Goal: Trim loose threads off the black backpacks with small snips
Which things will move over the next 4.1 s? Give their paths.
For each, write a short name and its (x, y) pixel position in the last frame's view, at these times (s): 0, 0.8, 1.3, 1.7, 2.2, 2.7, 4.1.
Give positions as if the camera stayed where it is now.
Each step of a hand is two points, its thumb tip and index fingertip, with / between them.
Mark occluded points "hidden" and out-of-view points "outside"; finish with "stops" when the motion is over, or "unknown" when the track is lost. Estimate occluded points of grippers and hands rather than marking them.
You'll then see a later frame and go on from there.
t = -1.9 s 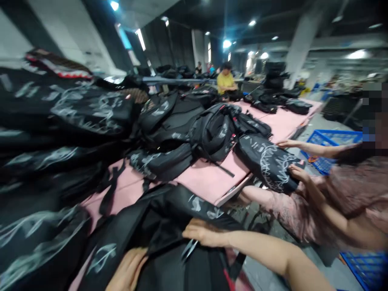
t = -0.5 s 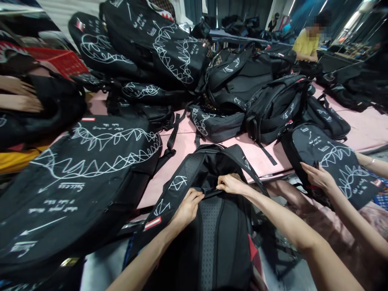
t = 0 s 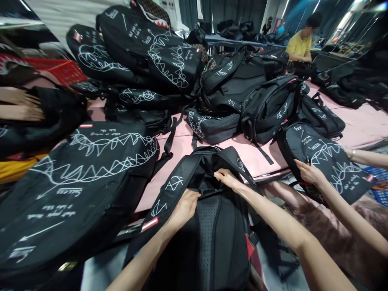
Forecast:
black backpack with white scribbles: (203, 228) (205, 229) (205, 230) (202, 229) (205, 221) (207, 226) (207, 220)
left hand: (195, 198)/(202, 194) (203, 180)/(205, 184) (202, 179)/(203, 183) (204, 177)/(205, 193) (210, 183)/(211, 183) (211, 183)/(211, 185) (209, 176)/(210, 178)
right hand: (214, 174)/(216, 180) (216, 182)/(217, 184) (213, 188)/(215, 189) (221, 178)/(220, 177) (224, 176)/(226, 174) unknown

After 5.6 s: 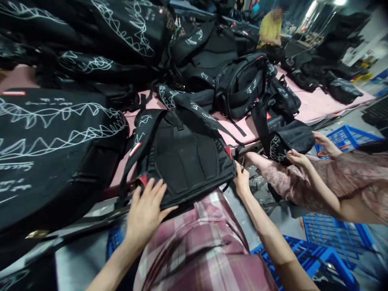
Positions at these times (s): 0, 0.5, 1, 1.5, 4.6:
black backpack with white scribbles: (185, 158) (193, 158) (192, 159) (202, 163) (194, 165)
small metal thread snips: (242, 167) (247, 176) (243, 177) (201, 220) hidden
left hand: (172, 204)/(168, 186) (187, 205)/(181, 188) (181, 209)/(156, 191) (188, 210)/(164, 198) (154, 168)/(158, 162)
right hand: (236, 166)/(232, 167) (238, 177)/(240, 175) (244, 177)/(240, 174) (207, 218)/(201, 218) (229, 185)/(228, 183)

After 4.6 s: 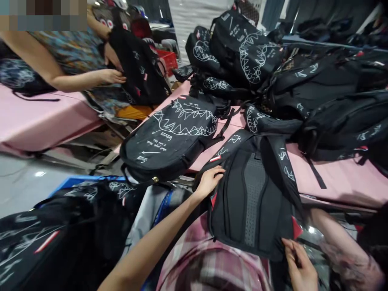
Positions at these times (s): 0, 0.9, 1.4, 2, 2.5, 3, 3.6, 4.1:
black backpack with white scribbles: (255, 194) (244, 176) (246, 185) (248, 195) (250, 193) (250, 193) (250, 193) (252, 195)
small metal thread snips: hidden hidden hidden (244, 171) (235, 174) (233, 176) (234, 175) (241, 172)
left hand: (222, 176)/(226, 172) (211, 170)/(212, 166) unknown

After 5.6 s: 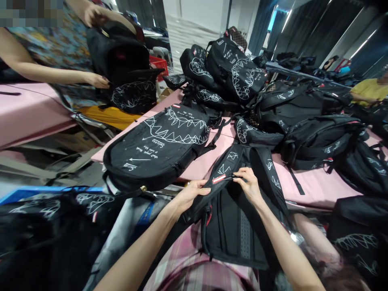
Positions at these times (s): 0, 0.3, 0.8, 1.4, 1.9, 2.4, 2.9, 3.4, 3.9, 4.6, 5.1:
small metal thread snips: (235, 176) (233, 175) (220, 182) (228, 183) (240, 174) (236, 174) (236, 175) (235, 175) (225, 179) (227, 180) (234, 183)
right hand: (234, 178)/(233, 175) (231, 177)/(229, 175) (224, 183)/(221, 182) (230, 184)/(227, 181) (239, 176)/(238, 175) (235, 176)/(234, 174) (236, 176)/(235, 174) (234, 176)/(232, 175) (227, 179)/(225, 178) (228, 181)/(227, 179) (233, 184)/(233, 182)

